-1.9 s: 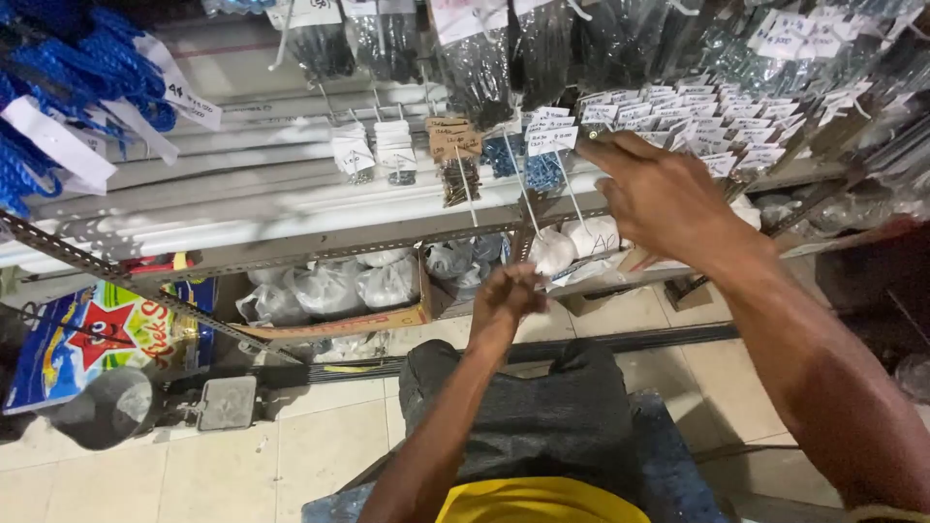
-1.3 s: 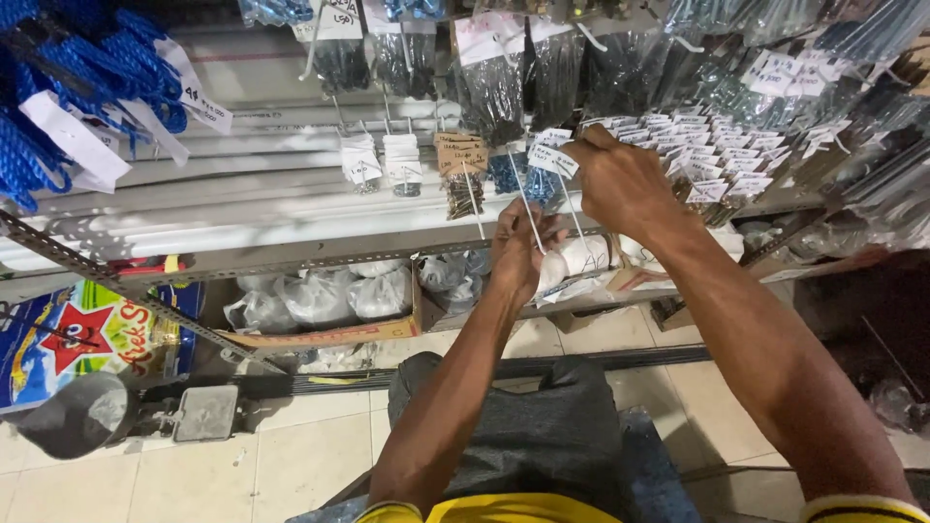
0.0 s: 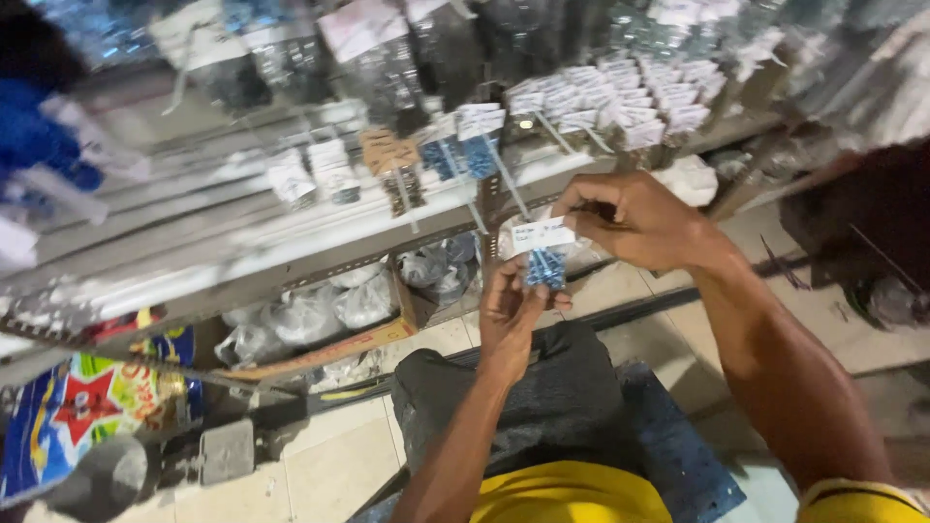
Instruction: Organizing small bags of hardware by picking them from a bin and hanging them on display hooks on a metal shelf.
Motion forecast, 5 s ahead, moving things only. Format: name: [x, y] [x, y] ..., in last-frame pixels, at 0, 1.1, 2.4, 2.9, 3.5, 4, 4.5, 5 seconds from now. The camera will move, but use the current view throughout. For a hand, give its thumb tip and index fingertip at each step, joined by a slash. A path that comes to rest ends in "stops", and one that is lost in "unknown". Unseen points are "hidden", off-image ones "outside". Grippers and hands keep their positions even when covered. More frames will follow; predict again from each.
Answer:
bag of blue screws with white label: [543, 254] outside hidden hidden hidden hidden hidden hidden
bag of blue screws with white label: [480, 139] [480, 139] [480, 139] [480, 139] [482, 141] [495, 160] [512, 191] [527, 246]
left hand: [541, 287]/[529, 258] [706, 375]/[717, 358] [685, 375]/[693, 367] [556, 270]/[558, 264] [470, 175]/[482, 179] [485, 188]/[488, 185] [503, 217]/[504, 212] [511, 267]/[511, 262]
right hand: [570, 219]/[562, 226] outside unknown

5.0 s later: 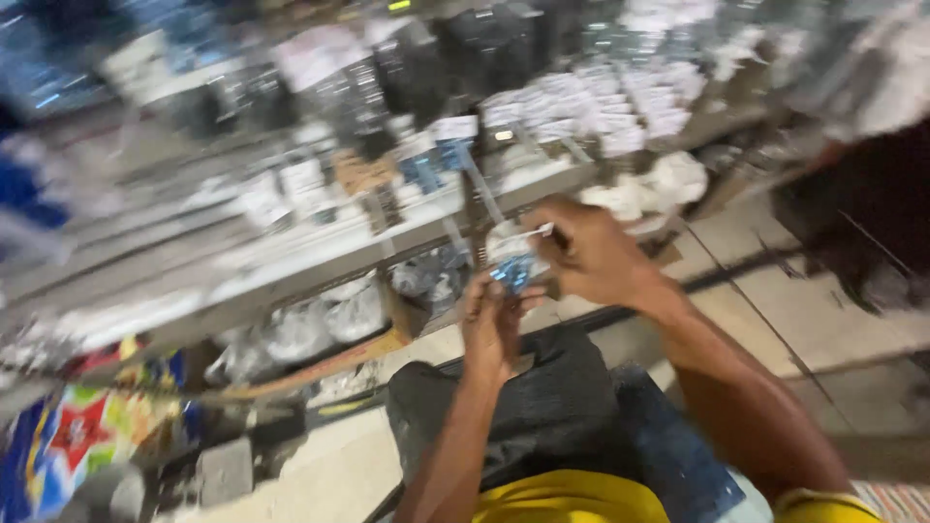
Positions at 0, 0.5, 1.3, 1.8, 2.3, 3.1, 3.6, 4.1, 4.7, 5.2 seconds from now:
bag of blue screws with white label: [513, 261] [638, 346] outside outside outside outside outside stops
left hand: [499, 282]/[499, 276] [577, 357]/[577, 335] [667, 411]/[678, 406] [652, 407]/[659, 403] [644, 405]/[651, 403] [633, 401]/[640, 402] [648, 402]/[653, 403] [542, 290]/[547, 279] [463, 210]/[464, 196] [456, 185]/[461, 185]
right hand: [540, 245]/[527, 236] [691, 337]/[666, 329] outside outside outside outside outside [770, 329]/[755, 307] [474, 154]/[461, 129] [483, 150]/[494, 158]

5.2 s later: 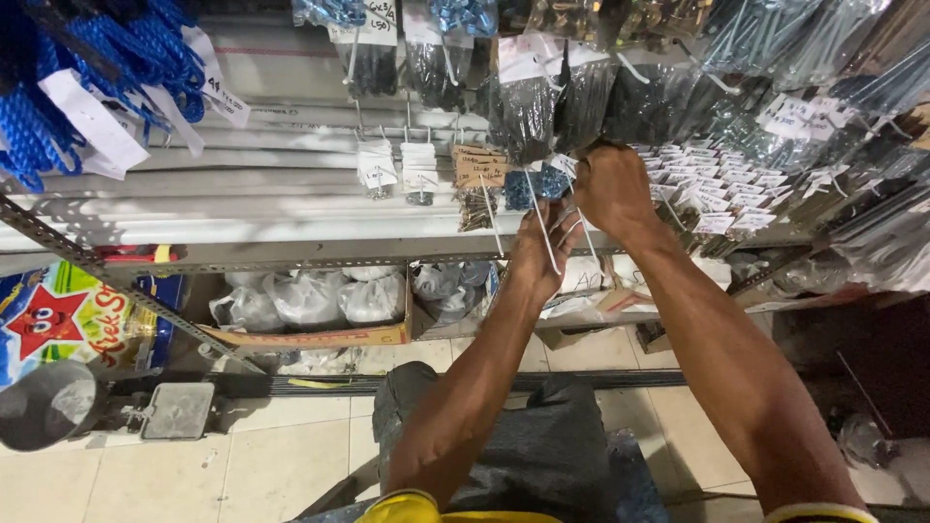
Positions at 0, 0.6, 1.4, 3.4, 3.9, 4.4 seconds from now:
bag of blue screws with white label: [555, 176] [581, 237] [709, 427] hidden hidden hidden
bag of screws with brown cardboard label: [478, 187] [478, 187] [478, 187] [478, 187] [478, 187] [482, 168]
left hand: [544, 204]/[546, 205] [571, 254]/[564, 240] [661, 439]/[657, 404] [623, 363]/[625, 366] [480, 210]/[459, 178] [478, 181]/[474, 164]
right hand: [581, 181]/[587, 191] [614, 228]/[608, 231] [825, 465]/[792, 434] unknown

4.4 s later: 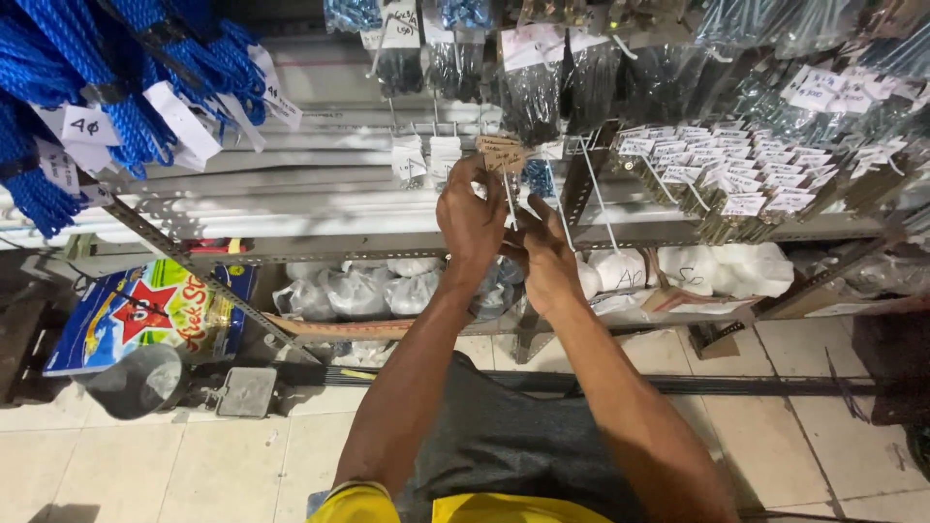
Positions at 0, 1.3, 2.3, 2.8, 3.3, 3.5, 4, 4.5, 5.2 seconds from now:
bag of screws with brown cardboard label: [500, 166] [580, 302] outside hidden hidden hidden hidden hidden hidden
bag of screws with brown cardboard label: hidden [488, 163] [488, 163] [488, 163] [488, 163] [488, 163] [488, 163] [489, 158] [488, 194]
left hand: [490, 177]/[486, 161] [589, 283]/[580, 282] outside outside [847, 489]/[864, 493] [540, 273]/[546, 271] [480, 198]/[458, 190] [492, 188]/[483, 189] [487, 223]/[480, 194]
right hand: [523, 230]/[533, 200] [613, 324]/[599, 299] outside outside unknown

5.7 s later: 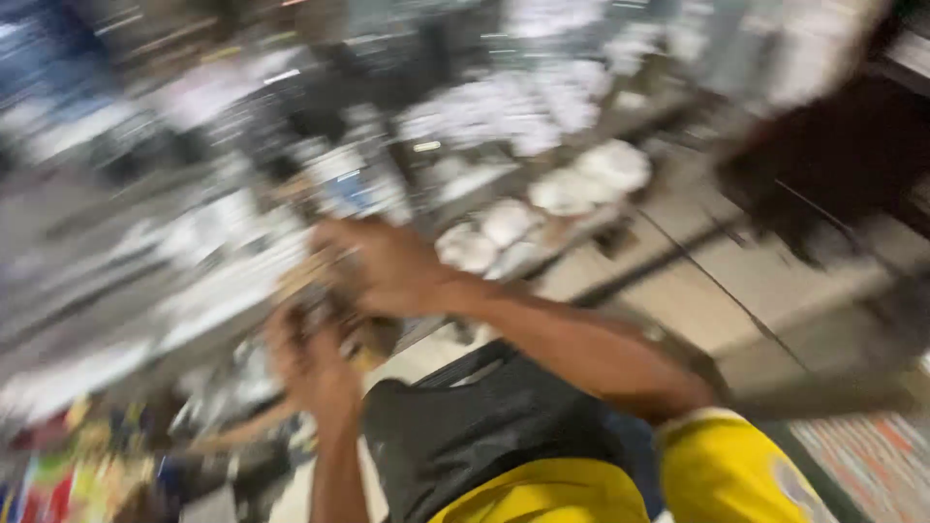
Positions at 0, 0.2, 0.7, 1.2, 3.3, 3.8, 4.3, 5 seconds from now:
bag of screws with brown cardboard label: [315, 291] [294, 315] [565, 300] outside hidden hidden hidden hidden
bag of screws with brown cardboard label: [295, 196] [295, 196] hidden hidden [306, 211] [305, 223] [326, 279] [391, 342]
left hand: [315, 317]/[282, 306] [373, 362]/[342, 311] [606, 312]/[588, 287] outside [322, 241]/[315, 250] [319, 249]/[313, 252] [337, 307]/[325, 298] [402, 367]/[379, 363]
right hand: [342, 298]/[311, 243] [340, 294]/[327, 278] [670, 302]/[666, 281] outside [689, 313]/[676, 299] [531, 354]/[511, 333] [486, 370]/[463, 343] [491, 349]/[473, 317]

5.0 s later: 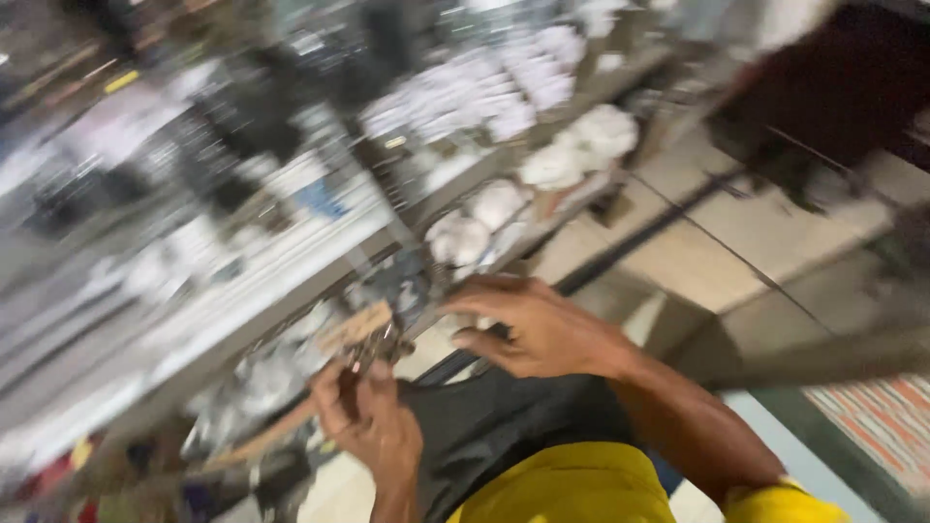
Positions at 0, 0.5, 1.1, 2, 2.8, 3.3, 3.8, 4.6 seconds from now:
bag of screws with brown cardboard label: [363, 341] [645, 323] outside outside outside hidden hidden hidden
left hand: [374, 366]/[352, 364] [632, 347]/[614, 319] [837, 414]/[848, 400] [783, 411]/[788, 404] [729, 381]/[733, 377] [599, 334]/[600, 320] [334, 287]/[335, 291] [278, 232]/[284, 228]
right hand: [455, 341]/[434, 311] [708, 337]/[692, 310] outside outside outside unknown

